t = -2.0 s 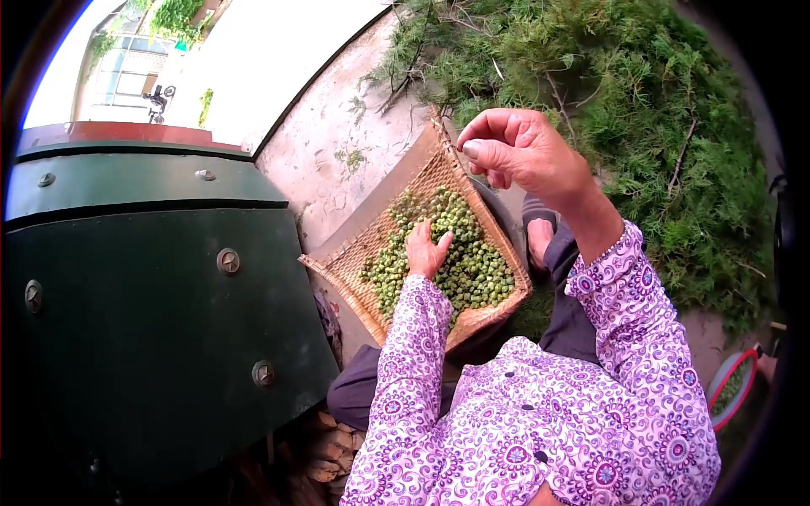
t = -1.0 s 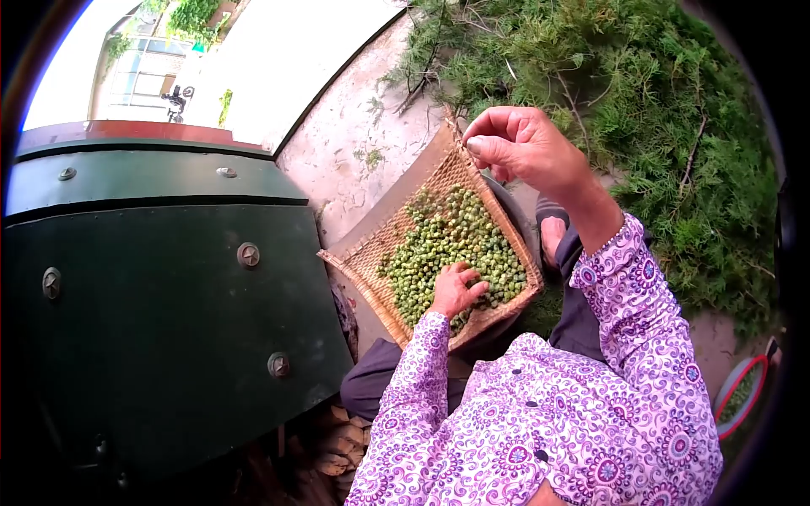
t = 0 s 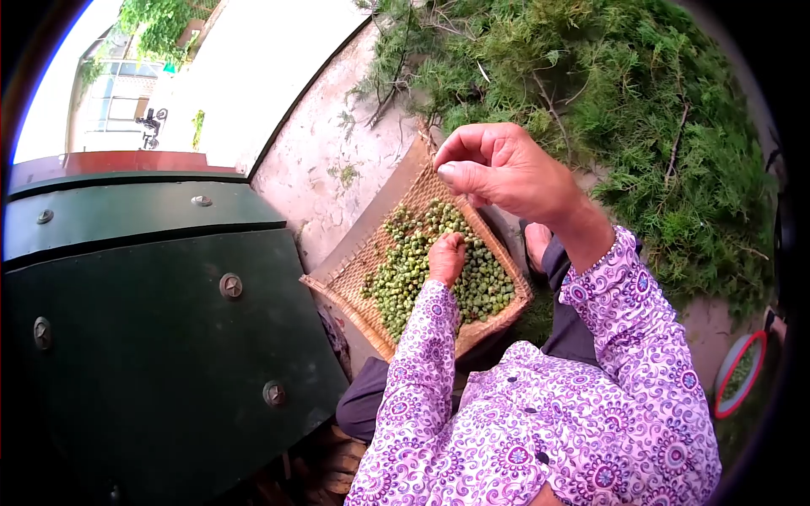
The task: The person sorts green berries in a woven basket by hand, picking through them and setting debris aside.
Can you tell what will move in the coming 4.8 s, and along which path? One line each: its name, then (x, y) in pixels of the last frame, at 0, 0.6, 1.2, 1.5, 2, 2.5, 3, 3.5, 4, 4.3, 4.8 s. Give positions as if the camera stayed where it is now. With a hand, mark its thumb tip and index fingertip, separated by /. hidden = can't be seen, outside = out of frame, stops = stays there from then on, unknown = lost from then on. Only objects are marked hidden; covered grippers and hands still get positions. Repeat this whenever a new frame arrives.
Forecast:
pile of green berries: (440, 268) (447, 282) (447, 282) (447, 282) (434, 270) (437, 267) (433, 274) (425, 256) stops
left hand: (461, 245)/(462, 243) (442, 265)/(439, 263) (384, 261)/(382, 254) (382, 240)/(361, 228) (457, 257)/(439, 232) (430, 216)/(409, 195) (448, 252)/(432, 242) (396, 226)/(397, 223) (399, 223)/(399, 224) (405, 220)/(404, 219) (411, 218)/(409, 215)
right hand: (445, 172)/(442, 175) (441, 173)/(441, 179) (437, 174)/(437, 180) (430, 171)/(429, 179) (419, 178)/(417, 181) unknown

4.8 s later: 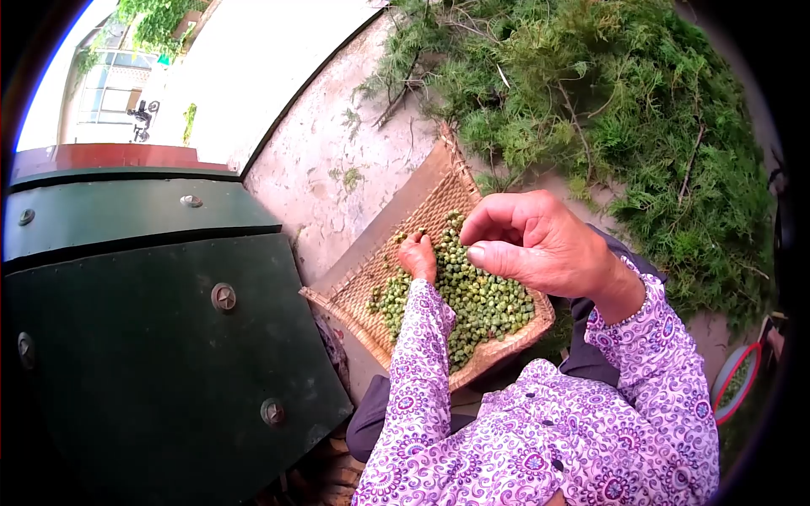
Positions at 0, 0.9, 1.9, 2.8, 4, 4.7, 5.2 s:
pile of green berries: (466, 295) (466, 295) (466, 295) (466, 295) (461, 302) (466, 330) (451, 337)
left hand: (424, 235)/(422, 232) (388, 227)/(387, 220) (390, 230)/(391, 228) (395, 228)/(394, 227) (443, 280)/(416, 267) (437, 339)/(423, 320) (318, 372)/(317, 358)
right hand: (473, 259)/(465, 247) (473, 254)/(466, 244) (469, 257)/(466, 249) (471, 256)/(468, 247) (458, 245)/(456, 241) (456, 256)/(460, 256) (471, 289)/(476, 263)

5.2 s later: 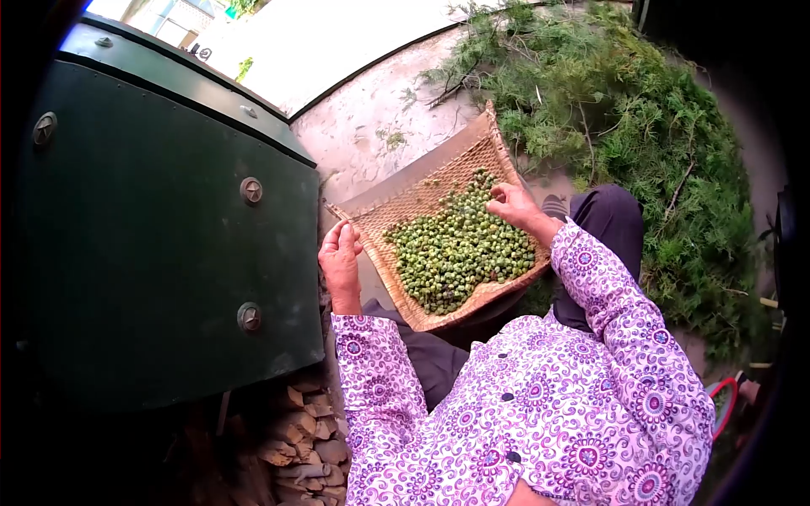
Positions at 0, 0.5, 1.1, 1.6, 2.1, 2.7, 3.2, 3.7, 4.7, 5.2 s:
pile of green berries: (461, 250) (451, 246) (448, 245) (446, 241) (442, 245) (440, 248) (441, 248) (447, 246) (442, 248) (458, 245)
left hand: (348, 226)/(348, 220) (284, 205)/(300, 196) (281, 210)/(298, 200) (285, 206)/(300, 199) (291, 203)/(307, 196) (296, 203)/(311, 197) (300, 201)/(313, 195) (327, 199)/(340, 195) (436, 267)/(444, 255) (375, 211)/(375, 198)
right hand: (488, 204)/(493, 193) (487, 223)/(504, 194) (436, 251)/(442, 219) (416, 288)/(408, 255) (474, 251)/(485, 222) (455, 252)/(455, 227) (462, 251)/(463, 241) (443, 275)/(444, 270) (455, 172)/(453, 172) (466, 205)/(465, 176)

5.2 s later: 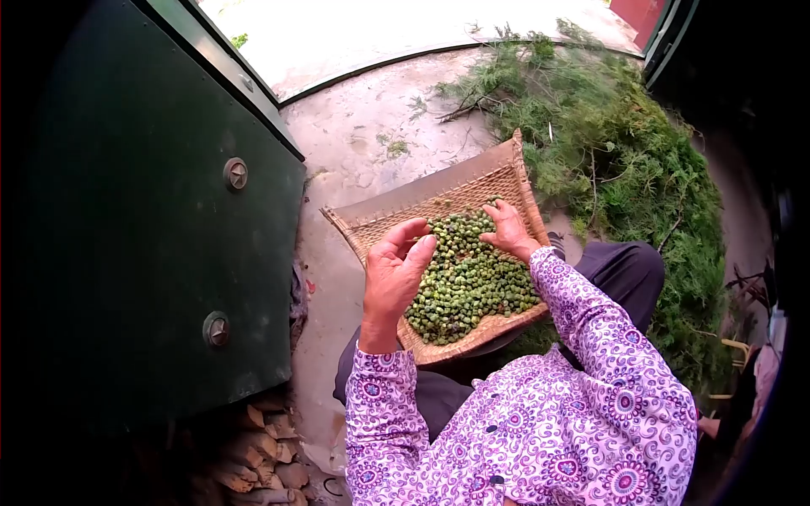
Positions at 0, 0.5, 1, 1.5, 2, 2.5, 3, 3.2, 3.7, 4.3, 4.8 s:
tiny piece of plant debris: hidden hidden hidden hidden hidden hidden (473, 225) (474, 233) (477, 254) hidden hidden
left hand: (432, 240)/(427, 223) (409, 227)/(411, 218) (419, 225)/(422, 219) (412, 225)/(416, 217) (422, 228)/(425, 223) (427, 231)/(430, 226) (409, 234)/(411, 226) (421, 237)/(419, 228) (471, 252)/(472, 251) (469, 275)/(469, 269) (411, 238)/(421, 233)
right hand: (483, 236)/(485, 205) (443, 262)/(448, 234) (484, 300)/(485, 283) (481, 226)/(476, 225) (500, 243)/(501, 241) (501, 247)/(500, 244) (478, 232)/(478, 229) (477, 234)/(480, 235) (481, 252)/(480, 257) (513, 153)/(512, 151) (492, 228)/(486, 198)

